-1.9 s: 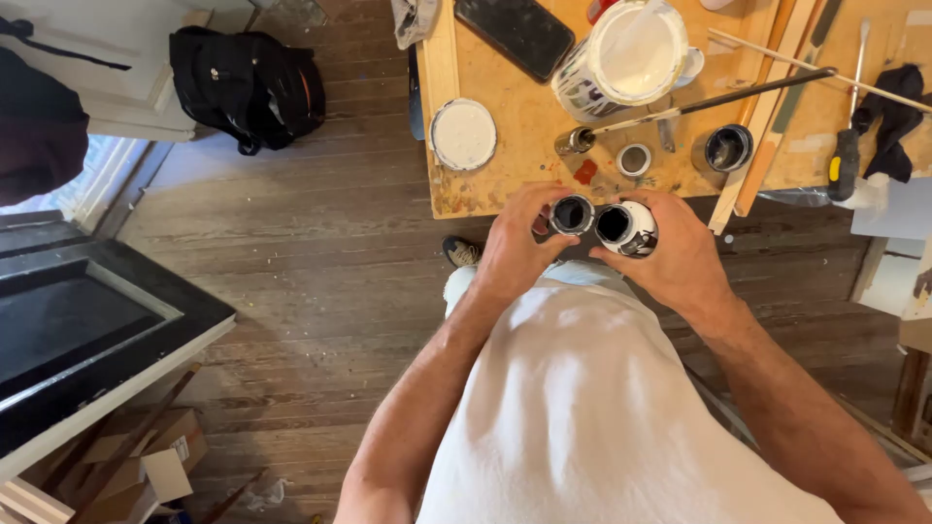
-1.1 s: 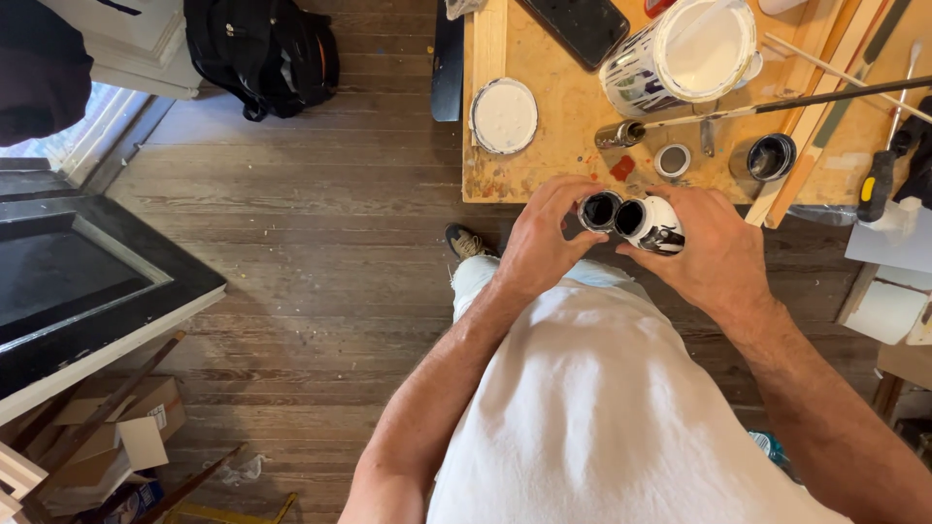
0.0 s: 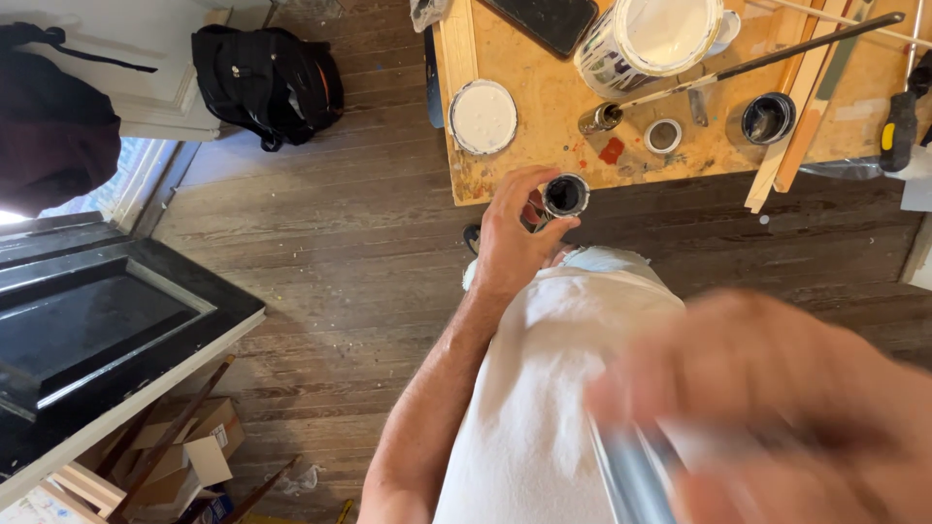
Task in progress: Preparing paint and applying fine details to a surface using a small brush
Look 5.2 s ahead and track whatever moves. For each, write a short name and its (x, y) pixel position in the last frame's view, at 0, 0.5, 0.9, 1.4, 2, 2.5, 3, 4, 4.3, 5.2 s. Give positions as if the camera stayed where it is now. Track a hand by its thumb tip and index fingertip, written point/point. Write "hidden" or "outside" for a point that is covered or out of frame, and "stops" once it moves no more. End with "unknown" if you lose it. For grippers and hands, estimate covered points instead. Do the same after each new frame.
white paint bottle with black smears: (635, 473) (623, 225) (644, 200) (645, 206) (649, 212) (629, 223) (675, 284) outside outside outside
white bottle cap with black inside: (565, 195) (540, 198) (543, 202) (577, 207) (582, 211) (589, 224) (677, 265) outside outside outside
left hand: (577, 221)/(553, 171) (554, 222)/(527, 177) (559, 227)/(532, 180) (584, 232)/(567, 183) (592, 234)/(578, 189) (606, 245)/(600, 188) (684, 293)/(653, 257) outside outside outside
right hand: (657, 484)/(661, 352) (585, 266)/(612, 181) (605, 235)/(630, 160) (624, 219)/(635, 163) (630, 229)/(643, 172) (604, 243)/(615, 185) (636, 271)/(683, 246) outside outside outside

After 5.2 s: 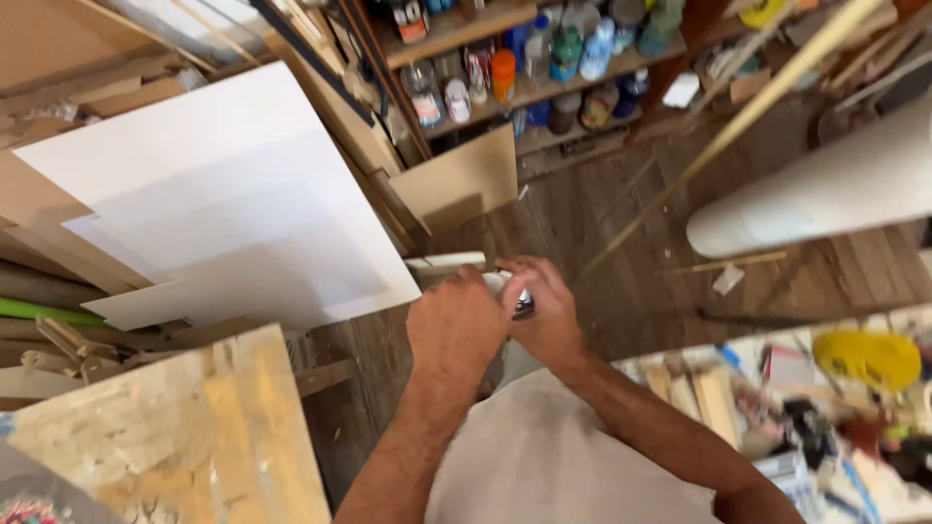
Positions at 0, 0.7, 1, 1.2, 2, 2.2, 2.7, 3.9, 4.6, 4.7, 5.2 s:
white paint bottle with black smears: (520, 300) (545, 94) (556, 78) (563, 64) (586, 80) (592, 66) (593, 68) (604, 78) (617, 69) (619, 68) (629, 61)
white bottle cap with black inside: (495, 282) (521, 71) (539, 55) (548, 46) (570, 46) (578, 52) (581, 28) (590, 71) (662, 53) (674, 64) (626, 34)
left hand: (524, 287)/(470, 294) (542, 71)/(500, 80) (561, 56)/(520, 35) (563, 62)/(548, 15) (573, 76)/(596, 23) (580, 75)/(585, 17) (601, 49)/(577, 1) (579, 95)/(578, 48) (668, 66)/(639, 46) (684, 78)/(655, 59) (642, 42)/(618, 12)
right hand: (486, 298)/(502, 271) (513, 106)/(526, 63) (528, 86)/(537, 42) (532, 74)/(542, 33) (552, 94)/(564, 52) (552, 78)/(567, 43) (556, 90)/(580, 39) (577, 110)/(575, 81) (619, 104)/(608, 112) (603, 96)/(592, 98) (623, 82)/(618, 91)

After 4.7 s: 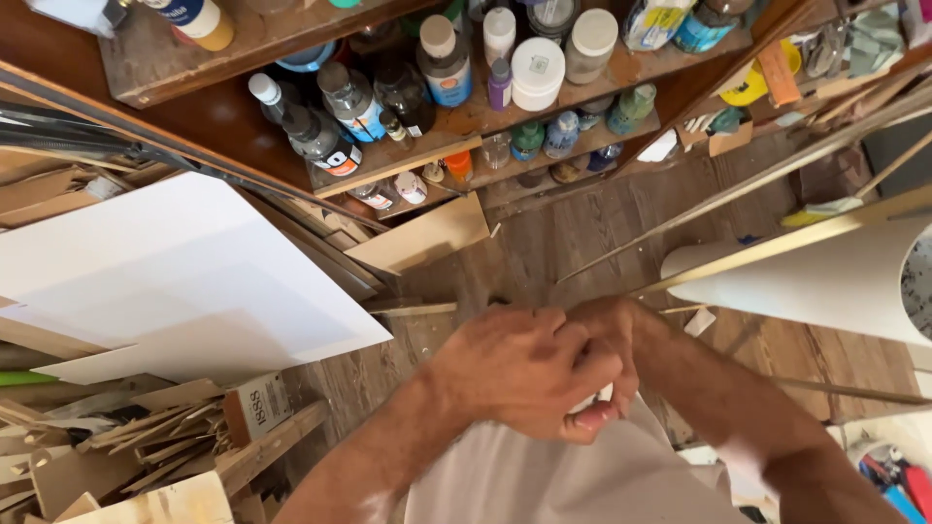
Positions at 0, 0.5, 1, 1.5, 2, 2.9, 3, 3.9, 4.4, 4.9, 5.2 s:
white paint bottle with black smears: (556, 299) (565, 299) (648, 114) (607, 65) (596, 37) (596, 37) (596, 37) hidden hidden hidden hidden
white bottle cap with black inside: (597, 396) (554, 308) (655, 97) (617, 47) (607, 13) (607, 13) (607, 13) hidden hidden hidden hidden
clear bottle with yellow label: (658, 22) (658, 22) (658, 22) (658, 22) (653, 28) (444, 249) (433, 264) outside outside outside outside
left hand: (609, 404)/(580, 371) (572, 320)/(547, 277) (532, 292)/(496, 233) (519, 300)/(484, 253) (502, 305)/(472, 261) (398, 385)/(356, 361) (381, 413)/(337, 395) outside outside outside outside
right hand: (537, 332)/(527, 322) (558, 327)/(554, 326) (614, 127)/(657, 97) (583, 85)/(637, 43) (674, 1)/(701, 7) (443, 223)/(454, 195) (418, 242)/(429, 214) outside outside outside outside

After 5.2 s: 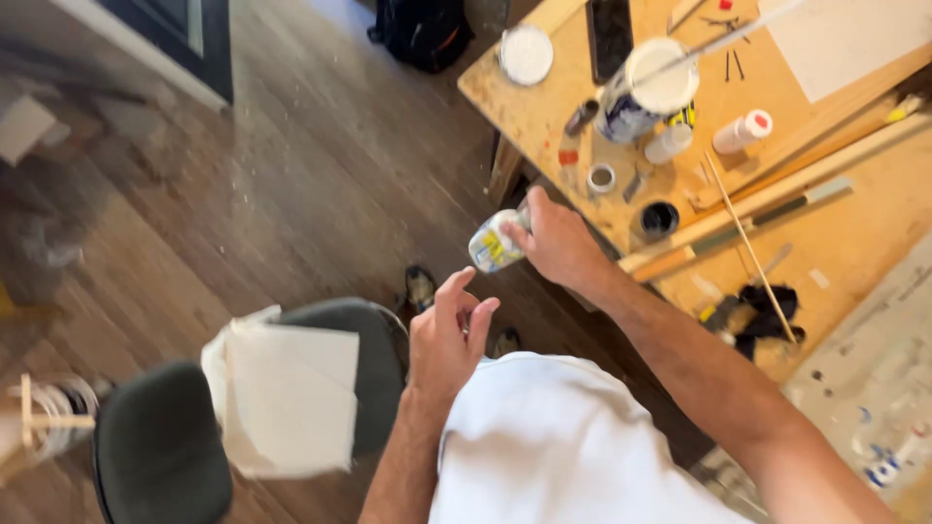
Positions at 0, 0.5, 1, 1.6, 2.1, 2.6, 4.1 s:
clear bottle with yellow label: (499, 240) (466, 118) (486, 88) (551, 169) (552, 210) (554, 144) (511, 166)
small grey-green bottle cap: hidden (511, 98) (543, 88) (573, 125) hidden hidden hidden
left hand: (494, 307)/(471, 275) (429, 70)/(430, 32) (462, 10)/outside (542, 161)/(574, 116) (568, 143)/(568, 127) (579, 101)/(528, 109) (532, 127)/(493, 134)
right hand: (504, 225)/(531, 221) (484, 78)/(513, 107) (517, 64)/(542, 93) (518, 154)/(573, 130) (522, 220)/(515, 184) (533, 143)/(577, 111) (473, 157)/(532, 146)

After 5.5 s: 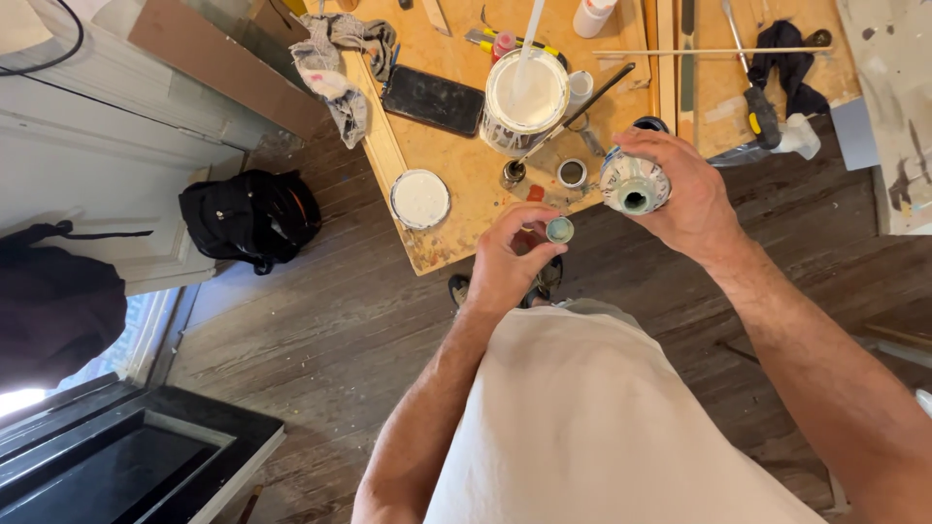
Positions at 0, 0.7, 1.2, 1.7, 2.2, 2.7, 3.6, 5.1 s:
clear bottle with yellow label: (635, 179) (613, 227) (622, 233) (614, 196) (614, 159) (616, 152) (620, 147) (589, 166)
small grey-green bottle cap: (559, 229) (496, 226) hidden hidden hidden hidden hidden hidden
small glass jar: (513, 175) (513, 175) (513, 175) (519, 186) (537, 181) (547, 178) (549, 178) (533, 183)
long black-handled paintbrush: (577, 114) (577, 114) (577, 114) (569, 106) (562, 90) (575, 85) (574, 84) (556, 85)
left hand: (568, 246)/(554, 212) (498, 240)/(494, 216) (509, 205)/(498, 158) (532, 200)/(515, 174) (549, 192)/(523, 179) (556, 190)/(529, 176) (559, 189)/(533, 178) (545, 190)/(521, 176)
right hand: (604, 202)/(618, 149) (584, 263)/(616, 190) (603, 253)/(636, 198) (590, 227)/(619, 164) (599, 180)/(609, 124) (615, 179)/(599, 125) (633, 177)/(602, 120) (566, 204)/(598, 129)

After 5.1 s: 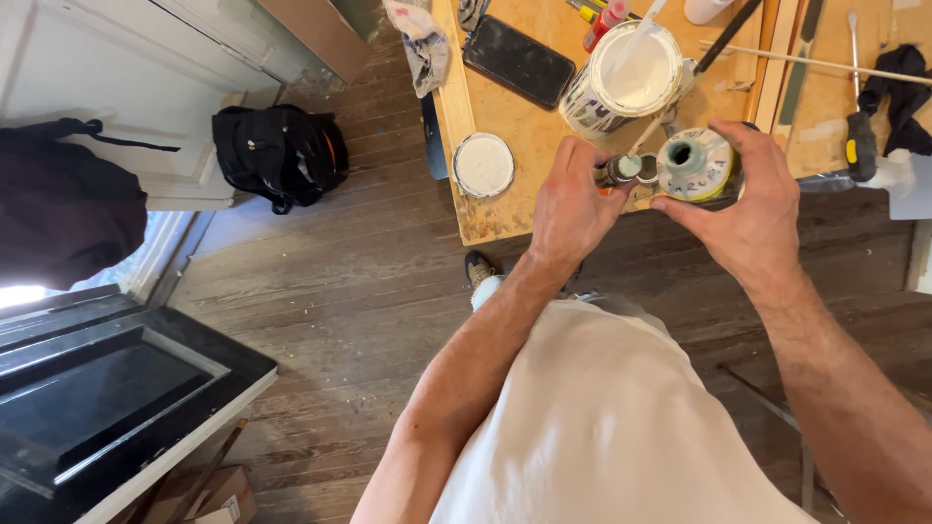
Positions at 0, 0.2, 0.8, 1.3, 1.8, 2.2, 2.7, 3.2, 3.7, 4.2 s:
clear bottle with yellow label: (696, 164) (686, 176) (608, 72) (539, 144) (537, 146) (537, 146) (537, 146) (537, 146) (539, 75) outside
small grey-green bottle cap: hidden hidden (550, 207) (550, 207) (558, 201) (585, 138) (548, 133) (559, 132) (551, 69) hidden
small glass jar: (619, 172) (602, 178) (510, 207) (472, 220) (476, 223) (477, 224) (476, 223) (478, 219) (467, 220) (466, 232)
long black-handled paintbrush: (700, 67) (670, 74) (520, 92) (477, 119) (496, 121) (501, 120) (503, 117) (506, 114) (479, 118) (490, 140)
left hand: (631, 182)/(608, 162) (616, 189)/(591, 169) (529, 216)/(497, 199) (492, 225)/(461, 211) (495, 229)/(463, 213) (497, 230)/(465, 214) (495, 229)/(464, 214) (498, 226)/(466, 209) (487, 226)/(459, 210) (485, 235)/(457, 224)
right hand: (656, 201)/(717, 125) (649, 213)/(706, 143) (576, 144)/(639, 32) (516, 177)/(560, 116) (545, 217)/(571, 199) (584, 156)/(593, 128) (589, 163)/(548, 115) (520, 196)/(570, 122) (505, 106)/(557, 43) (498, 4)/outside

